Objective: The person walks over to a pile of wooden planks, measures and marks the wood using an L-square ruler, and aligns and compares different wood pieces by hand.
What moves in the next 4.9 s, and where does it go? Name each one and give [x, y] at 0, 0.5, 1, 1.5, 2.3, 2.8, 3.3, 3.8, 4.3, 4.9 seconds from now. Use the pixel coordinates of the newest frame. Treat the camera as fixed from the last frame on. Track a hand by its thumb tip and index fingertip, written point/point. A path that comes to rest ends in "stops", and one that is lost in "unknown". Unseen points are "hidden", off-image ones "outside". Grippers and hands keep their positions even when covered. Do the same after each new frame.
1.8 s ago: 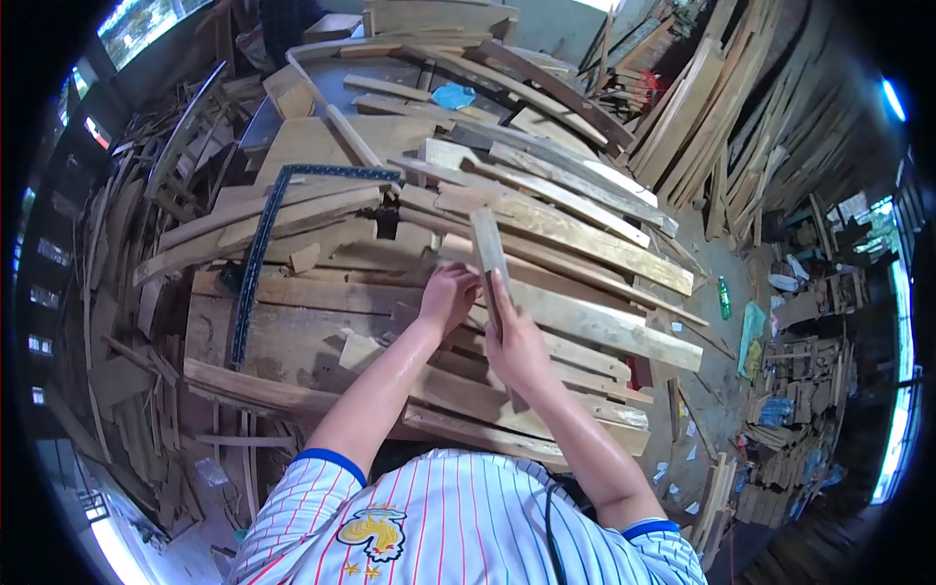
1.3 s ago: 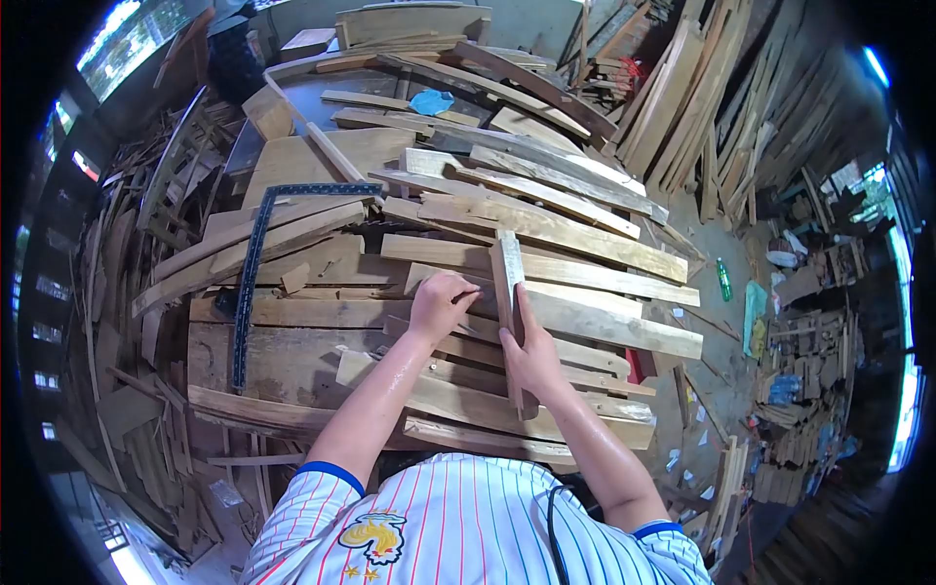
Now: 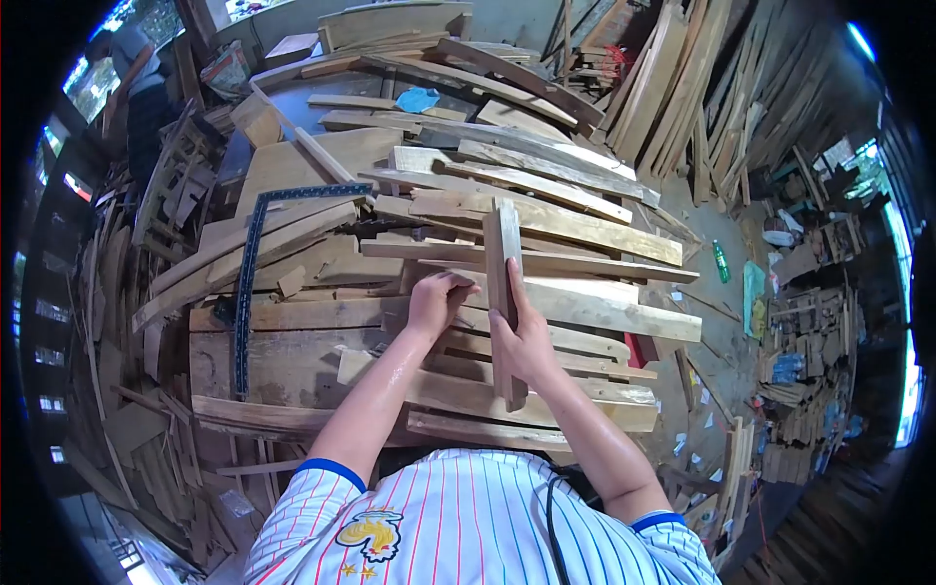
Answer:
short wooden block with tenon ends: [506, 298] [520, 296] [503, 283] [485, 298] [544, 281] [545, 281] [494, 260] [520, 280] [538, 289] [533, 289]
small metal nail: [462, 288] [464, 286] [462, 288] [454, 289] [462, 261] [464, 265] stops
left hand: [473, 289]/[471, 285] [480, 289]/[472, 283] [473, 288]/[468, 286] [462, 291]/[463, 288] [477, 265]/[470, 261] [474, 266]/[470, 264] [468, 276]/[468, 271] [475, 273]/[471, 269] stops
right hand: [498, 317]/[517, 260] [511, 296]/[533, 255] [497, 315]/[515, 259] [485, 327]/[485, 276] [537, 283]/[566, 249] [539, 280]/[569, 245] [492, 298]/[495, 246] [514, 292]/[533, 245] [538, 287]/[552, 252] [526, 290]/[546, 251]

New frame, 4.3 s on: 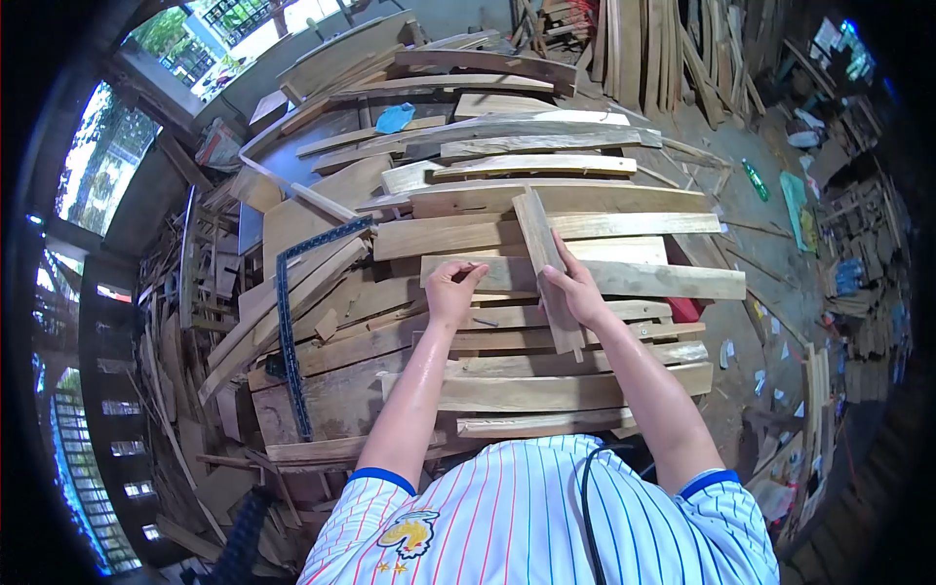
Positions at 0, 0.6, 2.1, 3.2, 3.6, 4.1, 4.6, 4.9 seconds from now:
short wooden block with tenon ends: [548, 271] [543, 272] [550, 267] [666, 342] [702, 381] [760, 329] [754, 293] [752, 291]
long greyish wooden plank: [594, 278] [594, 278] [594, 278] [594, 278] [594, 278] [594, 278] [584, 265] [577, 267]
long yellowish wooden plank: [544, 392] [544, 392] [544, 392] [528, 394] [536, 393] [577, 309] [593, 287] [590, 287]
left hand: [483, 266]/[477, 268] [485, 272]/[476, 271] [480, 263]/[473, 266] [385, 387]/[374, 399] [396, 389]/[376, 392] [410, 304]/[398, 308] [471, 296]/[440, 296] [462, 293]/[424, 277]
right hand: [546, 269]/[553, 229] [536, 275]/[547, 230] [546, 268]/[552, 225] [661, 368]/[670, 361] [697, 385]/[712, 373] [762, 311]/[758, 309] [753, 286]/[755, 285] [749, 284]/[750, 284]

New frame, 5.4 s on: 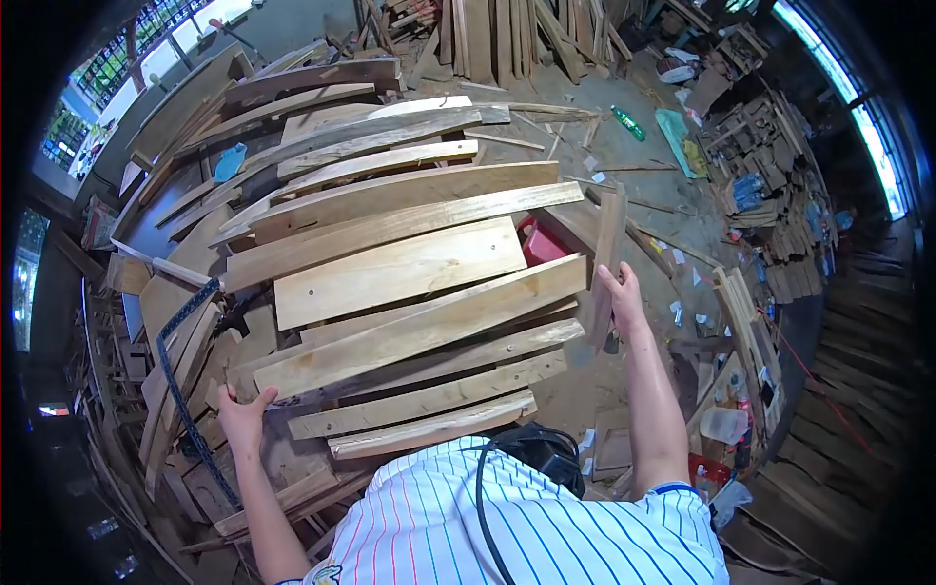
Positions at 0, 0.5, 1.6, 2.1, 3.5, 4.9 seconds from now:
short wooden block with tenon ends: [604, 273] [603, 279] [595, 274] [598, 284] [347, 374] [346, 375]
long greyish wooden plank: [409, 316] [408, 334] [387, 348] [386, 354] [375, 350] [375, 350]
long yellowish wooden plank: [424, 331] [421, 349] [403, 366] [409, 370] [387, 369] [383, 370]
left hand: [272, 390]/[235, 397] [282, 413]/[248, 420] [296, 427]/[268, 393] [299, 429]/[273, 394] [294, 428]/[270, 397] [273, 385]/[271, 380]
right hand: [601, 266]/[602, 263] [596, 278]/[614, 269] [588, 287]/[602, 280] [592, 292]/[606, 287] [364, 396]/[366, 367] [350, 389]/[359, 364]

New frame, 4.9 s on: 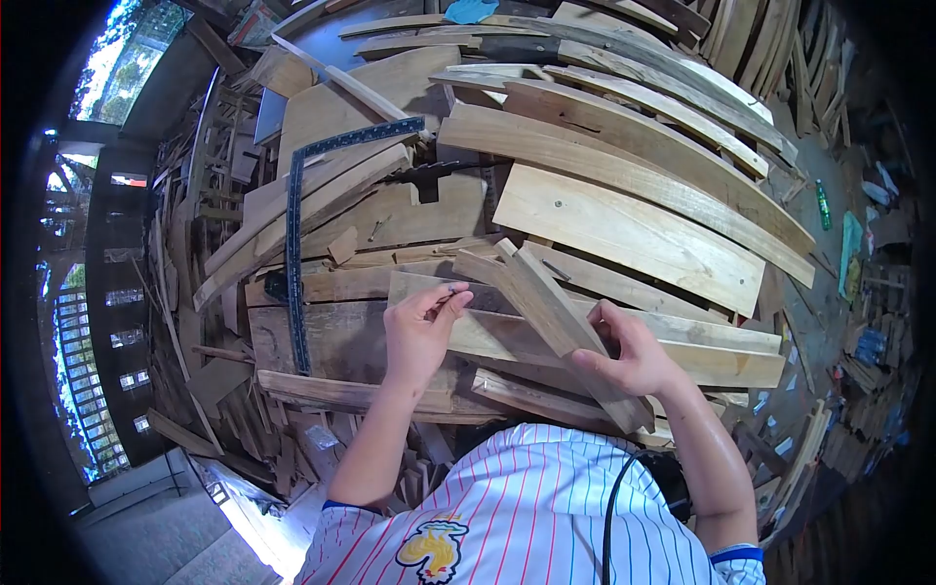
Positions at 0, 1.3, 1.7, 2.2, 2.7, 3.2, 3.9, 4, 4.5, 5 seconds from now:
small metal nail: [443, 300] [456, 317] [447, 321] [449, 337] [450, 331] [451, 337] [449, 350] [449, 347] [438, 342] [441, 344]
left hand: [465, 295]/[462, 286] [473, 317]/[473, 308] [472, 320]/[470, 310] [464, 328]/[460, 323] [463, 325]/[457, 323] [461, 330]/[455, 330] [457, 354]/[455, 349] [458, 351]/[455, 348] [461, 333]/[450, 335] [463, 333]/[458, 326]

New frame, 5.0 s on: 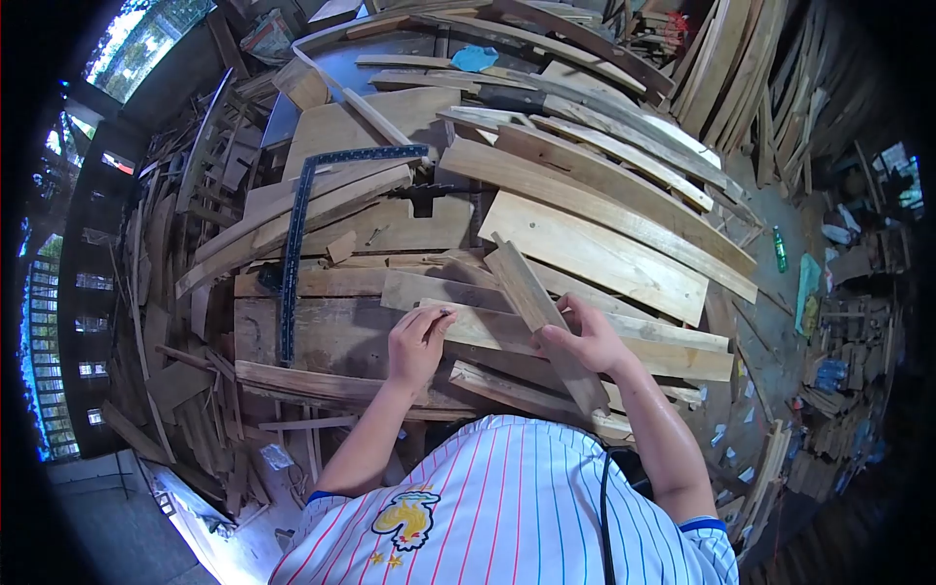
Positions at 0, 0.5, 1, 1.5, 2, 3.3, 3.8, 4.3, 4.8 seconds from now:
short wooden block with tenon ends: [548, 326] [552, 312] [549, 305] [548, 312] [567, 319] [584, 311] [501, 318] [469, 303] [577, 343]
long yellowish wooden plank: [585, 344] [589, 335] [594, 333] [583, 331] [593, 325] [578, 319] [564, 325] [553, 324] [552, 335]
small metal nail: [433, 325] [436, 300] [433, 294] [421, 295] [422, 290] [456, 284] [466, 287] [464, 287] hidden
left hand: [452, 316]/[448, 310] [452, 295]/[451, 288] [450, 288]/[450, 281] [427, 288]/[433, 283] [427, 284]/[430, 280] [472, 287]/[464, 279] [475, 291]/[469, 288] [471, 291]/[465, 289] [466, 284]/[455, 281]
right hand: [545, 331]/[555, 316] [548, 317]/[556, 306] [546, 306]/[554, 296] [544, 317]/[558, 302] [571, 329]/[574, 316] [587, 297]/[590, 298] [484, 331]/[525, 293] [449, 325]/[480, 301] [562, 339]/[591, 328]

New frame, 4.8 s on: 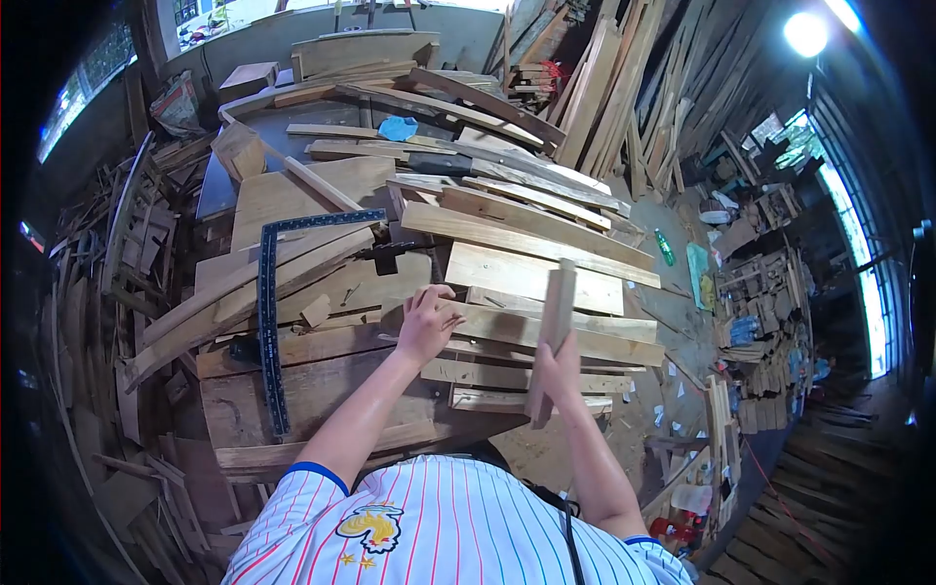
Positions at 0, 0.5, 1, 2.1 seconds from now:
short wooden block with tenon ends: [553, 341] [604, 354] [608, 337] [601, 297]
long yellowish wooden plank: [541, 335] [565, 326] [571, 314] [560, 278]
left hand: [463, 315]/[454, 314] [471, 310]/[467, 303] [485, 283]/[482, 275] [470, 256]/[461, 260]
right hand: [542, 341]/[558, 328] [610, 339]/[613, 343] [614, 323]/[615, 326] [607, 283]/[602, 288]

